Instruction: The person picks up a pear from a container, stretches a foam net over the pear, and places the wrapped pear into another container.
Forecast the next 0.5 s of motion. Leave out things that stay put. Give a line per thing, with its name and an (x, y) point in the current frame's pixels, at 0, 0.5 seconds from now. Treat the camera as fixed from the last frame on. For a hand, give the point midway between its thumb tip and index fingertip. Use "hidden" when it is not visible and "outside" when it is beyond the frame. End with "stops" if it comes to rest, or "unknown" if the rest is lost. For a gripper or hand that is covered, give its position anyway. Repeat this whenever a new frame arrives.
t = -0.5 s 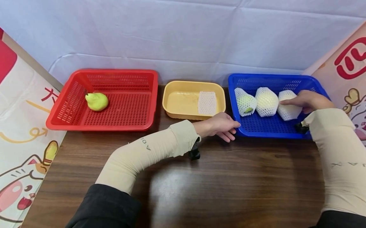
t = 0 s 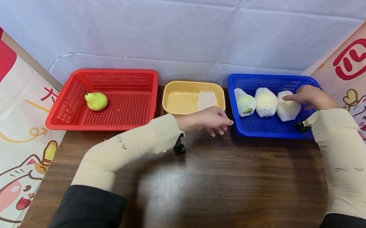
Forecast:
left hand: (234, 125) (204, 104)

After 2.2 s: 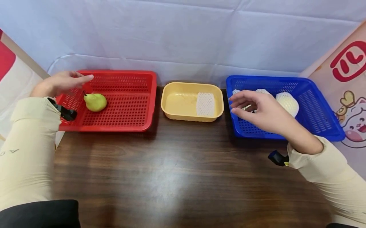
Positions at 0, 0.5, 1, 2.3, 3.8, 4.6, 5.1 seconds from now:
green pear: (96, 102) (96, 102) (97, 102) (94, 96) (116, 132) (135, 145) (147, 144)
left hand: (92, 79) (96, 96) (100, 98) (101, 97) (122, 131) (139, 145) (148, 146)
right hand: (234, 106) (229, 109) (215, 116) (170, 131) (148, 137) (143, 142) (153, 142)

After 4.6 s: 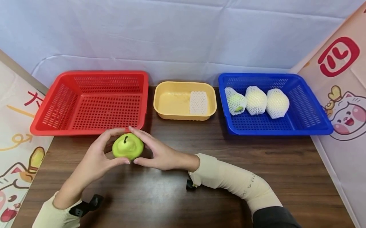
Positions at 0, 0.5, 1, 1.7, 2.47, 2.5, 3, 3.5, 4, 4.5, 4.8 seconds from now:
green pear: (128, 147) (140, 146) (161, 145) (183, 143) (189, 142) stops
left hand: (132, 146) (142, 147) (163, 146) (185, 142) (191, 142) stops
right hand: (136, 144) (146, 143) (167, 143) (190, 141) (195, 142) (195, 142) (194, 142) (196, 140) (198, 127) (200, 99) (203, 88)

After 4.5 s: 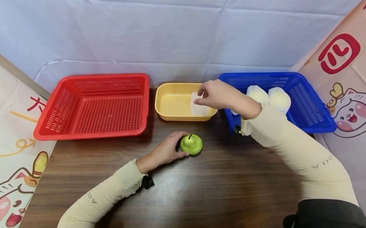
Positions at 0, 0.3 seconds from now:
right hand: (201, 100) (204, 88)

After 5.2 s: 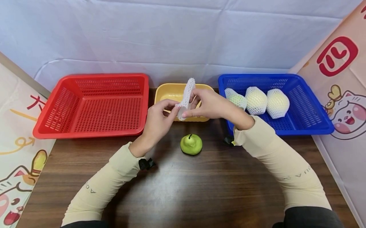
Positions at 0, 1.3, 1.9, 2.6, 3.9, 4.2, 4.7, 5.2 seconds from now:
white foam net sleeve: (186, 99) (182, 83) (184, 96) (184, 109) (191, 140) stops
left hand: (184, 106) (178, 102) (172, 101) (176, 101) (187, 126) (188, 131) (187, 132) (185, 134)
right hand: (192, 110) (198, 99) (198, 98) (195, 105) (203, 130) (204, 134) (205, 131) (205, 131)

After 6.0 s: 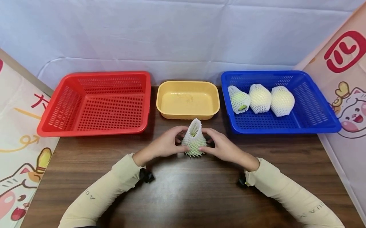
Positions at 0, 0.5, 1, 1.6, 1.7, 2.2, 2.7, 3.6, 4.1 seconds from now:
green pear: (194, 142) (195, 143) (194, 143) (196, 138) (196, 136) (196, 134) (197, 132) (200, 130) (215, 120)
white foam net sleeve: (194, 139) (195, 141) (194, 141) (196, 136) (196, 135) (196, 132) (197, 130) (200, 129) (215, 119)
left hand: (194, 139) (197, 143) (196, 143) (198, 138) (198, 137) (197, 135) (198, 134) (200, 133) (200, 128)
right hand: (202, 139) (203, 143) (203, 142) (203, 139) (203, 138) (204, 136) (203, 132) (206, 131) (221, 122)

